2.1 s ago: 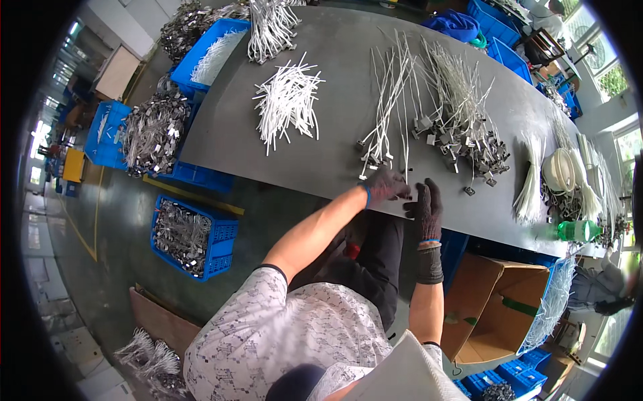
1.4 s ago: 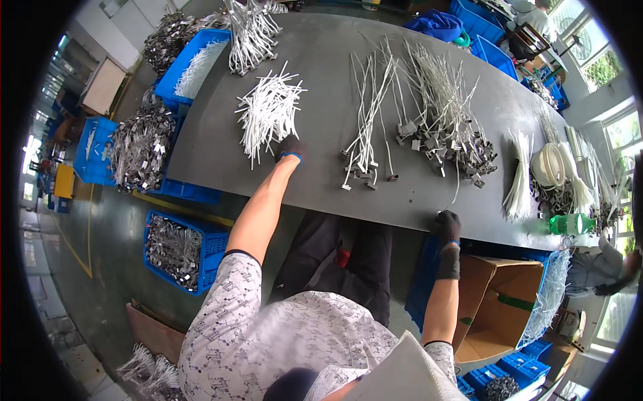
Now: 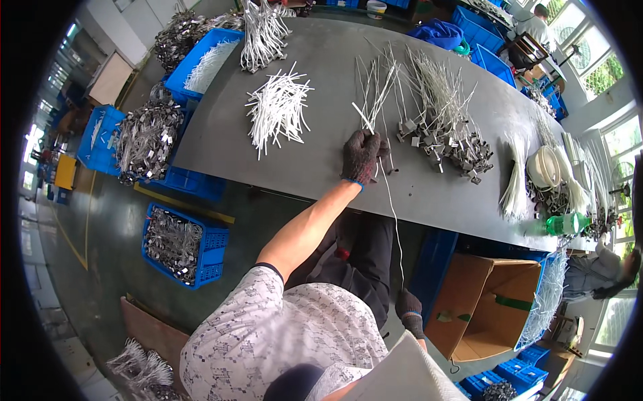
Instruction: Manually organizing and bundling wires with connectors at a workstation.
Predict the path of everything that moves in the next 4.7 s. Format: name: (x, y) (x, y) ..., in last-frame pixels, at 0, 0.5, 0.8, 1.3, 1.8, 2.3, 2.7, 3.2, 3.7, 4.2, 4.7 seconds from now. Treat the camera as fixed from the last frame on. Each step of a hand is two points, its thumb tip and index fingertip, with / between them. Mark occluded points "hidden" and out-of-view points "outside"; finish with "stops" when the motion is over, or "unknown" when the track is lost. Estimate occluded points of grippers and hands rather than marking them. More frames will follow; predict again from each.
thin white wire with connector: (395, 216) (398, 222) (405, 145) (380, 126) (373, 128) hidden hidden hidden hidden hidden hidden
short white sleeve tube: (363, 117) (397, 170) (406, 208) (381, 164) (376, 163) (376, 163) hidden hidden hidden hidden hidden
thin white wire with connector: hidden hidden hidden hidden (441, 165) (424, 239) (397, 208) (398, 185) (392, 133) (346, 109) (346, 109)
short white sleeve tube: hidden hidden hidden hidden hidden (346, 129) (360, 114) (399, 185) (398, 180) (340, 148) (340, 148)
left hand: (378, 136)/(378, 140) (402, 185)/(398, 181) (414, 202)/(411, 203) (377, 169)/(373, 171) (306, 128)/(299, 129) (347, 146)/(348, 144) (377, 126)/(380, 131) (403, 162)/(402, 168) (406, 198)/(402, 200) (328, 134)/(324, 135) (308, 132)/(299, 133)
right hand: (400, 295)/(401, 294) (397, 291)/(397, 288) (408, 228)/(415, 217) (434, 179)/(445, 179) (425, 203)/(426, 198) (398, 309)/(398, 305) (403, 282)/(404, 282) (397, 271)/(397, 271) (411, 201)/(395, 199) (430, 158)/(444, 154) (431, 164)/(437, 159)

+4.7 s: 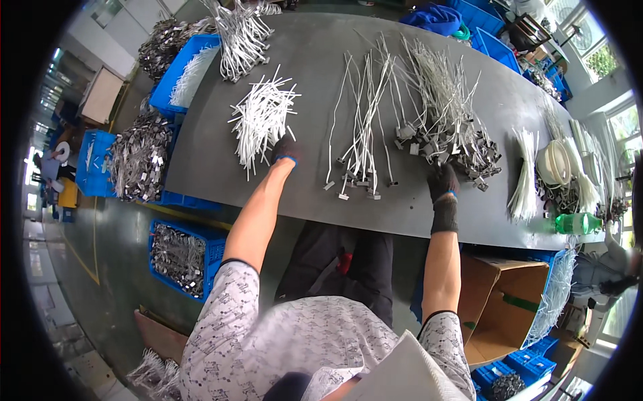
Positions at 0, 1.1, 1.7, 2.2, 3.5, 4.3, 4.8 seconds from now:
thin white wire with connector: hidden (441, 233) (414, 218) (410, 233) (405, 140) hidden hidden
short white sleeve tube: (291, 133) (449, 185) (375, 149) (395, 177) (399, 206) hidden hidden
thin white wire with connector: hidden hidden hidden hidden hidden (453, 189) (429, 265)
left hand: (299, 142)/(290, 143) (452, 196)/(450, 198) (395, 160)/(399, 164) (410, 193)/(408, 195) (403, 231)/(400, 230) (287, 150)/(279, 148) (290, 167)/(293, 167)
right hand: (434, 169)/(441, 164) (411, 292)/(413, 289) (407, 295)/(407, 294) (398, 299)/(397, 298) (411, 219)/(398, 216) (414, 240)/(412, 230) (396, 336)/(398, 334)

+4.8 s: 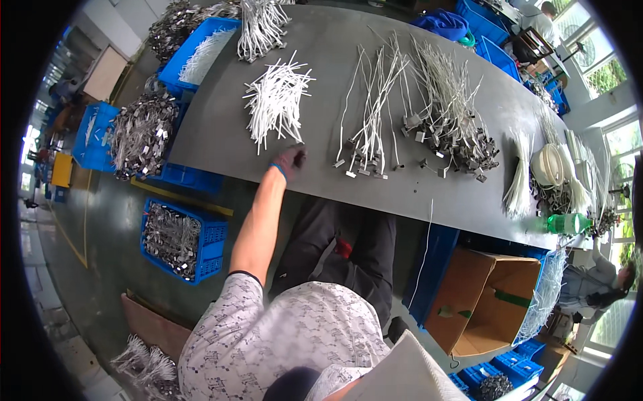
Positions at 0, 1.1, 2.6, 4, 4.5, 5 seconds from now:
thin white wire with connector: (425, 256) (398, 197) (406, 202) hidden hidden hidden
short white sleeve tube: hidden (348, 103) (402, 169) hidden hidden hidden
thin white wire with connector: hidden hidden hidden (458, 168) (442, 199) (405, 248)
thin white wire with connector: hidden hidden hidden hidden (450, 166) (451, 183)
left hand: (298, 146)/(301, 147) (363, 121)/(366, 121) (409, 179)/(411, 190) (301, 138)/(290, 139) (296, 148)/(285, 136) (335, 158)/(337, 157)
right hand: (391, 325)/(392, 324) (404, 274)/(405, 274) (408, 248)/(405, 236) (454, 198)/(447, 196) (414, 254)/(414, 253) (392, 318)/(392, 319)

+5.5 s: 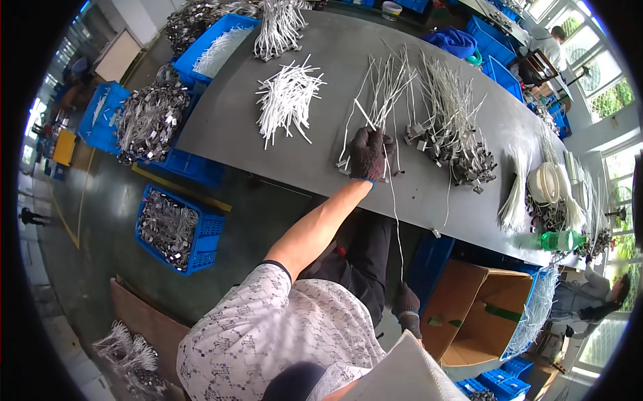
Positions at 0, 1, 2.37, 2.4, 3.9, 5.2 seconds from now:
thin white wire with connector: (396, 216) (402, 136) hidden hidden hidden hidden
short white sleeve tube: (364, 113) (399, 167) hidden hidden hidden hidden
thin white wire with connector: (448, 190) (448, 190) (393, 213) (393, 215) (399, 132) hidden
short white sleeve tube: hidden hidden (366, 110) (368, 112) (396, 172) hidden
left hand: (381, 130)/(383, 136) (399, 183)/(392, 184) (383, 131)/(384, 132) (381, 132)/(383, 131) (405, 187)/(399, 194) (355, 152)/(357, 151)
right hand: (400, 287)/(401, 288) (420, 196)/(422, 193) (401, 285)/(401, 284) (400, 288)/(401, 287) (423, 199)/(429, 194) (392, 282)/(394, 277)

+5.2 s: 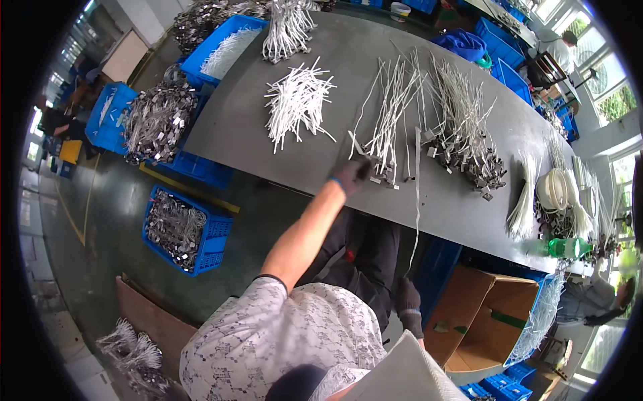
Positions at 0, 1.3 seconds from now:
thin white wire with connector: (418, 206) (410, 136)
short white sleeve tube: (356, 143) (410, 193)
left hand: (365, 157)/(367, 157) (413, 216)/(416, 211)
right hand: (399, 288)/(401, 282) (425, 207)/(406, 203)

